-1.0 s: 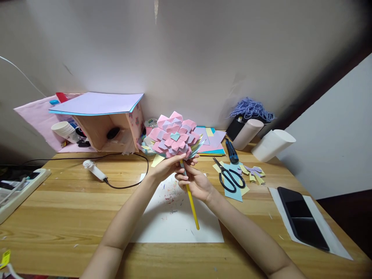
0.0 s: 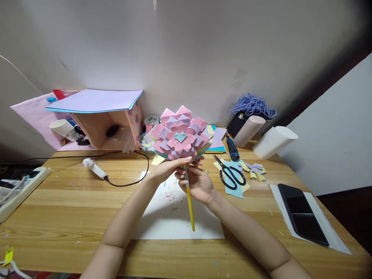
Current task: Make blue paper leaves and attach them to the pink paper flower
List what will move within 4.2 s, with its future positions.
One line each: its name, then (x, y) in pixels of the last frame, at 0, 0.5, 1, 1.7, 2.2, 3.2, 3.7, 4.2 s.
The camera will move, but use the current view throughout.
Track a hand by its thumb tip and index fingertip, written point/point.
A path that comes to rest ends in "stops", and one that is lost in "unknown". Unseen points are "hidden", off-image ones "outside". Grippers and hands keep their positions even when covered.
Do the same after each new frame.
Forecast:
pink paper flower with yellow stem: (180, 138) (187, 137) (195, 128) (206, 119) (195, 113) (202, 118) (185, 111) (202, 115)
left hand: (191, 158)/(199, 157) (190, 171)/(196, 167) (171, 140)/(179, 144) (208, 181)/(206, 189) (204, 167)/(206, 174) (208, 171)/(208, 177) (196, 156)/(195, 162) (210, 154)/(206, 160)
right hand: (185, 165)/(186, 166) (189, 165)/(189, 165) (196, 156)/(194, 156) (204, 148)/(202, 149) (213, 140)/(207, 137) (220, 137)/(217, 138) (223, 155)/(220, 154) (256, 165)/(258, 163)

